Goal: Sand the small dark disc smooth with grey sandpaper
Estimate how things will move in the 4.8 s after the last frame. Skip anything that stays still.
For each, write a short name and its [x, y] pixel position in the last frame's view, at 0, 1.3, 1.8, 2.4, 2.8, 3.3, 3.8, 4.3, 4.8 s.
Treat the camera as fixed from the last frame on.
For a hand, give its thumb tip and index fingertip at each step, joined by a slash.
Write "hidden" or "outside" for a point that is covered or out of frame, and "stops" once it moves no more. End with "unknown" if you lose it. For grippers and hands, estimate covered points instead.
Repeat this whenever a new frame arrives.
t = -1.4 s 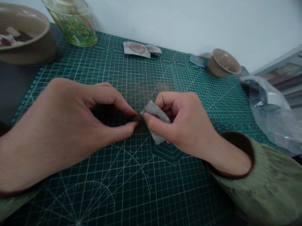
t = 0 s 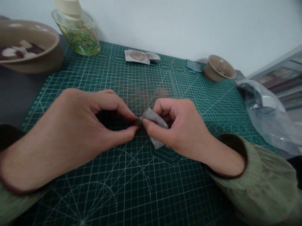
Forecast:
small dark disc: [138, 123] hidden hidden [137, 124] [138, 126] [142, 132] [142, 124] [144, 132] [144, 132]
grey sandpaper piece: [155, 127] [155, 126] [156, 124] [160, 121] [164, 114] [168, 110] [167, 111] [167, 113] [165, 114]
right hand: [139, 121]/[154, 128] [140, 125]/[156, 127] [140, 123]/[156, 127] [146, 119]/[163, 123] [136, 110]/[168, 118] [140, 103]/[166, 114] [145, 106]/[165, 113] [143, 107]/[164, 113] [147, 109]/[164, 114]

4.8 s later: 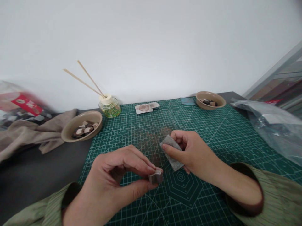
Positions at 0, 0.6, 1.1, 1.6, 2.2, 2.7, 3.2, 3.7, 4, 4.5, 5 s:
small dark disc: [156, 176] [154, 165] [152, 166] [153, 166] [154, 166] [154, 166] [155, 169] [154, 167] [153, 167] [153, 166] [154, 164]
grey sandpaper piece: [172, 153] [169, 161] [165, 166] [166, 169] [169, 163] [172, 159] [172, 160] [171, 165] [168, 169] [166, 170] [169, 162]
left hand: [158, 182]/[154, 180] [148, 167]/[153, 169] [148, 168]/[151, 170] [147, 169]/[150, 170] [149, 168]/[153, 170] [151, 165]/[158, 168] [146, 167]/[154, 169] [148, 167]/[145, 176] [147, 168]/[144, 176] [146, 166]/[144, 174] [148, 166]/[153, 167]
right hand: [157, 150]/[171, 153] [158, 158]/[170, 163] [157, 164]/[166, 169] [157, 164]/[167, 170] [160, 159]/[169, 165] [159, 156]/[173, 161] [159, 157]/[175, 161] [160, 161]/[173, 167] [158, 167]/[168, 171] [159, 166]/[168, 171] [158, 157]/[173, 163]

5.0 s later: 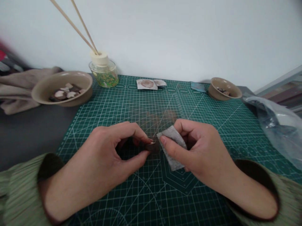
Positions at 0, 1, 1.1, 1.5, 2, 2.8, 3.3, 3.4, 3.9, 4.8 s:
small dark disc: [152, 147] [153, 142] [151, 141] [149, 144] stops
grey sandpaper piece: [173, 148] [174, 154] [174, 144] [169, 148] [166, 152] [164, 151] [164, 151] [165, 153] [164, 150] [167, 153]
left hand: [144, 148]/[151, 150] [146, 142]/[156, 146] [145, 142]/[156, 144] [142, 146]/[152, 147] [143, 147]/[152, 147] [141, 146]/[146, 149] [143, 146]/[145, 148] [143, 147]/[145, 148] [142, 146]/[144, 147] [145, 147]/[145, 146]
right hand: [160, 140]/[178, 149] [142, 148]/[178, 153] [144, 139]/[174, 146] [140, 144]/[172, 149] [139, 148]/[171, 153] [146, 148]/[167, 154] [150, 145]/[166, 154] [150, 146]/[167, 154] [149, 145]/[166, 153] [143, 152]/[171, 154]

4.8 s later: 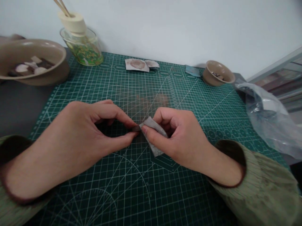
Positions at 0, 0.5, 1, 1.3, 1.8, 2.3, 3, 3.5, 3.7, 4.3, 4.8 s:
right hand: [129, 135]/[158, 137] [133, 136]/[153, 138] [134, 136]/[154, 140] [131, 136]/[154, 139] [130, 135]/[154, 139] [130, 137]/[154, 140] [134, 135]/[155, 139] [134, 134]/[155, 138] [132, 136]/[154, 138] [137, 134]/[156, 137] [137, 136]/[155, 138]

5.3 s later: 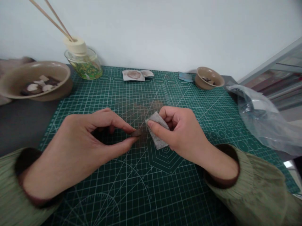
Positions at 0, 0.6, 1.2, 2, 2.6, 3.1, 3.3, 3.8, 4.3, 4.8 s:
small dark disc: [136, 134] [127, 130] [130, 129] [136, 127] [135, 147] [138, 149] [138, 150] [137, 148] [135, 135] [136, 136]
grey sandpaper piece: [158, 130] [159, 122] [164, 114] [156, 114] [156, 114] [156, 114] [156, 114] [156, 114] [158, 114] [143, 134]
left hand: [134, 135]/[134, 135] [116, 127]/[134, 131] [113, 126]/[116, 139] [136, 130]/[132, 126] [140, 146]/[129, 152] [134, 148]/[131, 155] [136, 145]/[131, 154] [134, 146]/[133, 148] [132, 136]/[136, 136] [132, 137]/[136, 139]
right hand: [137, 129]/[161, 132] [135, 112]/[161, 123] [154, 108]/[167, 116] [135, 135]/[135, 127] [136, 154]/[140, 145] [136, 159]/[139, 149] [136, 157]/[139, 149] [136, 153]/[139, 139] [155, 118]/[162, 118] [136, 131]/[147, 136]

